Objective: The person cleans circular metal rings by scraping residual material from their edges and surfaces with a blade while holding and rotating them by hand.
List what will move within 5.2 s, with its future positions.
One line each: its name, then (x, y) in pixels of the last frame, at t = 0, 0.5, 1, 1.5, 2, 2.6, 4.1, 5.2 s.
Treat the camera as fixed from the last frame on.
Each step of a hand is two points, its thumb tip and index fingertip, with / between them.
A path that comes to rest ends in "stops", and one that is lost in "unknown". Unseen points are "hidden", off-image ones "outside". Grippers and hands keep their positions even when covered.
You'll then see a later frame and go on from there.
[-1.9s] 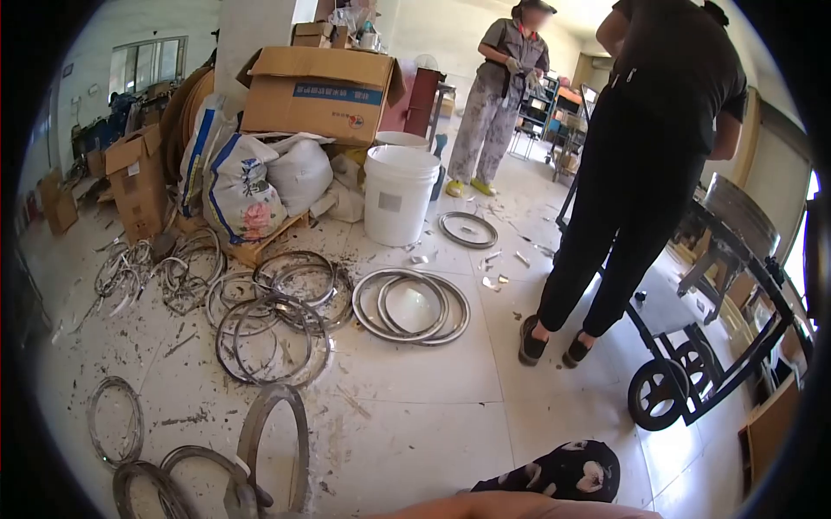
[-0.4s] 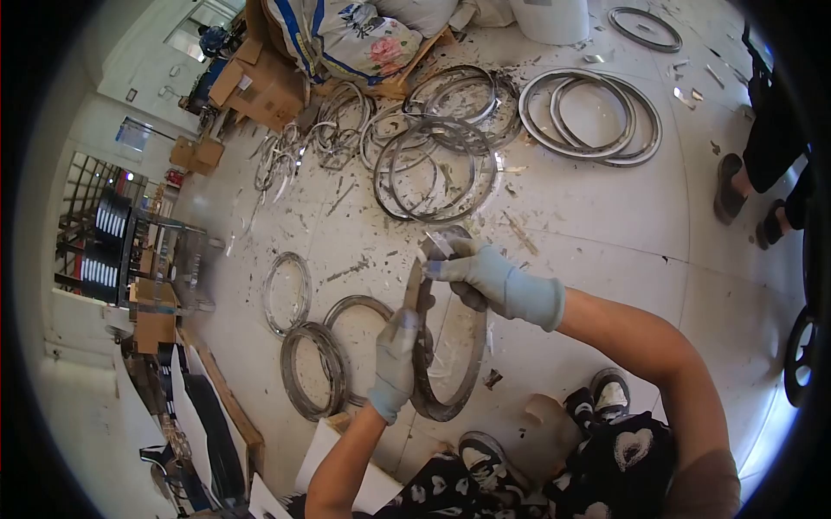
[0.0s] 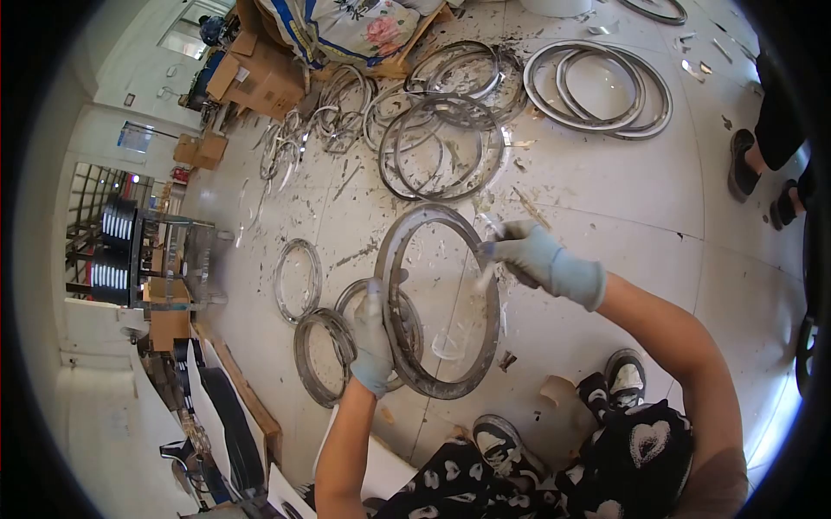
dark metal ring: (438, 301) (439, 303) (439, 271) (492, 288) (463, 273) (459, 280) (493, 260) (498, 268)
small scraping blade: (491, 227) (529, 206) (538, 233) (596, 193) (528, 226) (537, 230) (496, 351) (496, 359)
left hand: (374, 282)/(404, 279) (374, 300)/(393, 315) (420, 309)/(426, 312) (499, 351)/(490, 334) (403, 202)/(442, 230) (432, 267)/(408, 243) (462, 299)/(457, 284) (466, 312)/(454, 290)
right hand: (484, 248)/(489, 249) (529, 231)/(534, 221) (557, 241)/(553, 250) (600, 196)/(588, 204) (535, 225)/(528, 233) (544, 233)/(543, 242) (503, 351)/(501, 350) (490, 360)/(484, 358)

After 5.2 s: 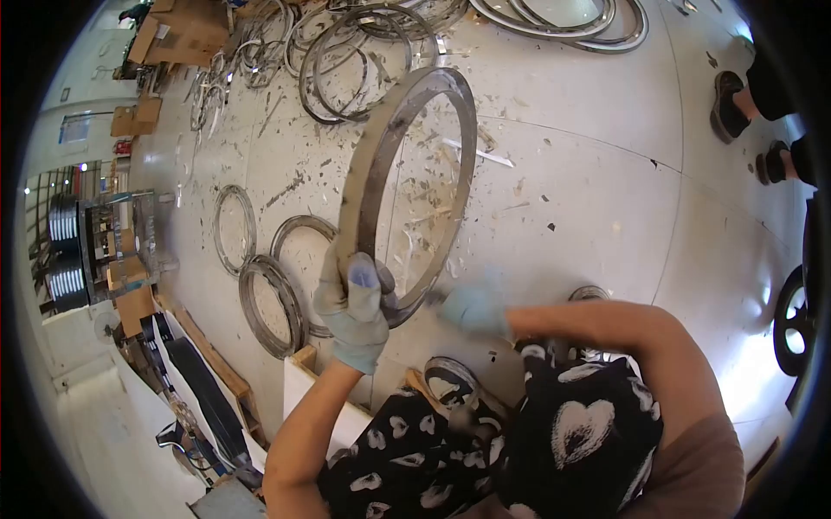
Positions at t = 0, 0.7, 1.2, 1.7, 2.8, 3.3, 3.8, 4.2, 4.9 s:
dark metal ring: (406, 196) (394, 175) (394, 174) (388, 184) (380, 157) (349, 171) (386, 205) (380, 206) (384, 192)
small scraping blade: (436, 298) (454, 233) (447, 255) (451, 261) (459, 208) (519, 167) (470, 206) (457, 160) (442, 161)
left hand: (362, 262)/(352, 231) (343, 206)/(351, 199) (338, 215)/(348, 208) (340, 223)/(350, 211) (274, 169)/(295, 180) (300, 211)/(299, 195) (268, 198)/(304, 198) (267, 222)/(296, 219) (285, 199)/(301, 203)
right hand: (428, 302)/(424, 298) (454, 253)/(448, 247) (440, 275)/(432, 268) (442, 281)/(440, 276) (470, 209)/(476, 210) (518, 163)/(516, 172) (478, 209)/(478, 212) (466, 170)/(468, 169) (454, 179)/(453, 176)

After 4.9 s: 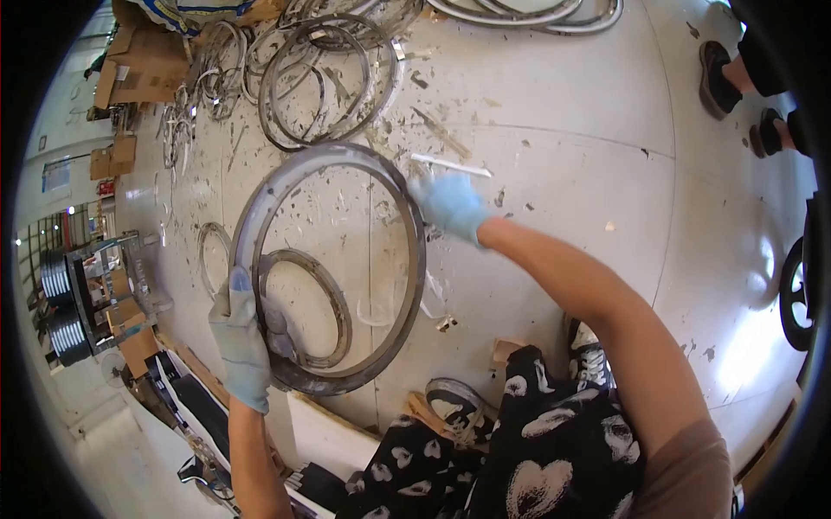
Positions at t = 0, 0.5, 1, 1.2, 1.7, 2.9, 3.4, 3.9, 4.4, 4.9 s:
dark metal ring: (328, 269) (330, 274) (311, 328) (359, 328) (396, 310) (470, 271) stops
dark metal ring: (304, 309) (304, 309) (304, 309) (304, 309) (304, 309) (304, 309) (301, 311) (308, 333) (286, 360) (289, 353)
small scraping blade: (412, 183) (423, 234) (464, 228) (481, 185) (562, 246) (541, 243) (468, 304) (339, 337) (269, 414) (252, 336)
left hand: (238, 272)/(260, 266) (230, 295)/(249, 297) (241, 344)/(272, 329) (278, 336)/(313, 323) (307, 313)/(344, 301) (362, 306)/(362, 307) (341, 338)/(330, 334) (321, 379)/(310, 364) (231, 432)/(217, 417) (222, 409)/(233, 393)
right hand: (427, 201)/(425, 197) (432, 247)/(431, 240) (461, 232)/(468, 239) (477, 194)/(486, 208) (555, 249)/(558, 246) (536, 256)/(539, 252) (471, 318)/(478, 309) (342, 350)/(338, 327) (281, 441)/(281, 410) (254, 341)/(262, 338)

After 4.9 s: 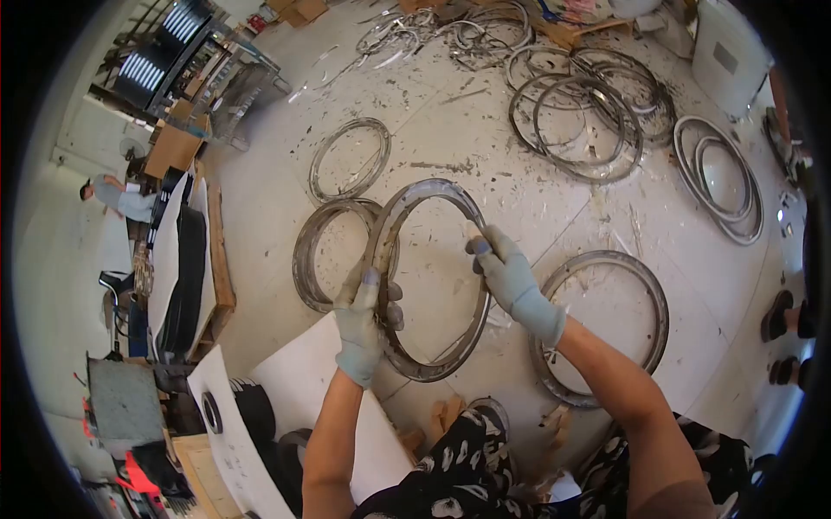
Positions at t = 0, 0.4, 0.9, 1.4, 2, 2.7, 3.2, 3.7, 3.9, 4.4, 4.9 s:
dark metal ring: (430, 280) (436, 281) (466, 272) (458, 280) (458, 279) (455, 255) (450, 247) (458, 240) (457, 240) (462, 226) (451, 246)
small scraping blade: (473, 236) (434, 243) (475, 236) (463, 252) (461, 256) (433, 259) (440, 252) (441, 310) (438, 259) (465, 315) (454, 249)
left hand: (372, 267)/(382, 264) (393, 264)/(405, 258) (453, 223)/(457, 231) (431, 253)/(449, 257) (429, 253)/(439, 251) (416, 178)/(444, 201) (414, 158)/(434, 183) (428, 139)/(446, 160) (429, 141)/(447, 161) (425, 134)/(453, 159) (421, 186)/(441, 205)
right hand: (479, 242)/(473, 248) (451, 239)/(451, 241) (485, 237)/(492, 239) (475, 245)/(483, 245) (468, 257)/(479, 257) (442, 250)/(457, 254) (444, 277)/(450, 263) (458, 302)/(458, 289) (449, 281)/(451, 268) (473, 320)/(475, 315) (468, 258)/(474, 255)

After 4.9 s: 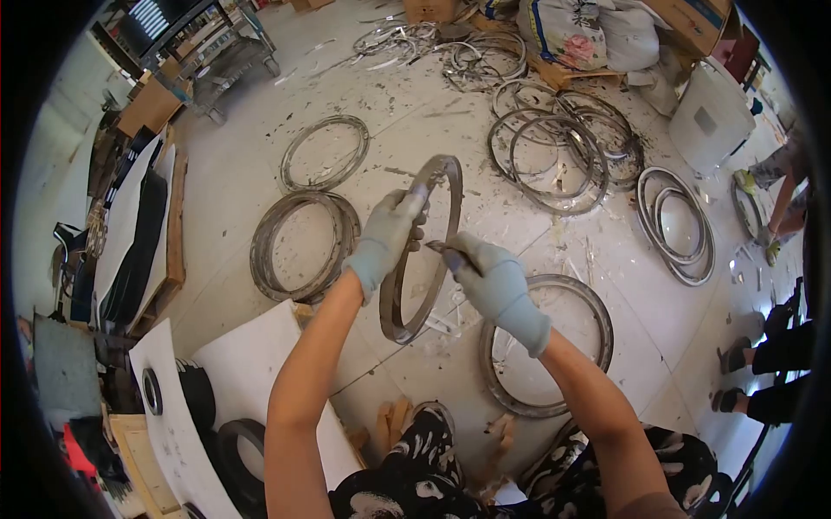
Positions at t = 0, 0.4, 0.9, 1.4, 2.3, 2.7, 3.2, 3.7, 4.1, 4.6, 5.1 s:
dark metal ring: (421, 249) (419, 236) (426, 230) (429, 228) (427, 225) (427, 224) (431, 219) (437, 222) (428, 236) (425, 227) (419, 227)
small scraping blade: (439, 247) (415, 287) (417, 278) (420, 261) (422, 239) (421, 227) (428, 226) (465, 246) (431, 217) (428, 212) (423, 216)
left hand: (420, 185)/(428, 206) (426, 148)/(426, 176) (442, 146)/(439, 170) (443, 144)/(440, 168) (443, 137)/(442, 159) (441, 139)/(440, 162) (444, 131)/(445, 153) (420, 230)/(421, 234) (432, 178)/(432, 196) (435, 159)/(433, 181) (427, 154)/(429, 177)
right hand: (452, 256)/(455, 255) (420, 286)/(425, 280) (428, 280)/(427, 265) (435, 262)/(437, 248) (432, 265)/(431, 251) (433, 258)/(433, 248) (441, 266)/(435, 251) (474, 251)/(477, 257) (441, 226)/(447, 229) (432, 221)/(437, 218) (431, 231)/(435, 225)

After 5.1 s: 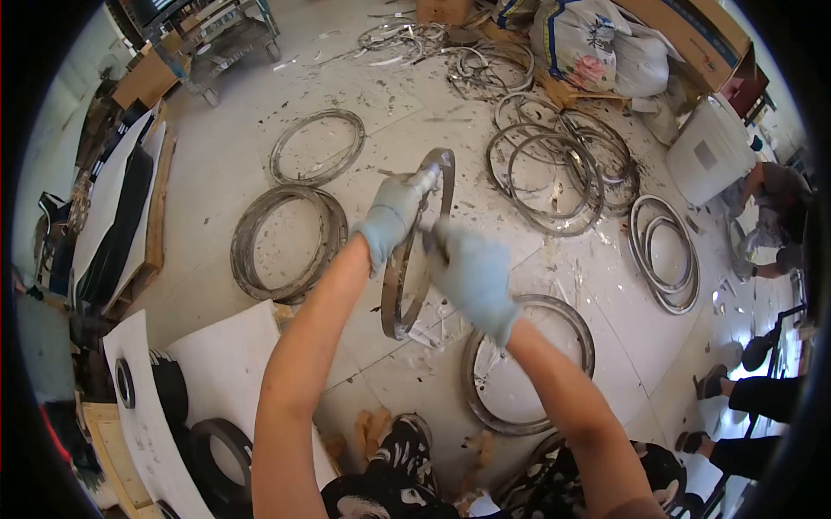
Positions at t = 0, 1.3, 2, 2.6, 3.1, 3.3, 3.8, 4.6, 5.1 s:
dark metal ring: (418, 244) (409, 266) (411, 247) (414, 244) (412, 241) (406, 239) (409, 240) (418, 235) (409, 233)
small scraping blade: (425, 234) (403, 299) (412, 268) (417, 223) (409, 261) (400, 220) (404, 250) (425, 193) (413, 320)
left hand: (436, 168)/(434, 192) (425, 182)/(425, 203) (436, 153)/(435, 177) (435, 149)/(439, 169) (435, 140)/(438, 165) (410, 167)/(403, 171) (411, 158)/(411, 171) (436, 143)/(434, 165) (420, 143)/(416, 173)
right hand: (433, 251)/(436, 244) (414, 299)/(418, 293) (418, 278)/(422, 267) (425, 262)/(428, 250) (419, 282)/(418, 269) (413, 237)/(413, 223) (409, 270)/(414, 264) (417, 286)/(419, 274) (431, 318)/(431, 312)

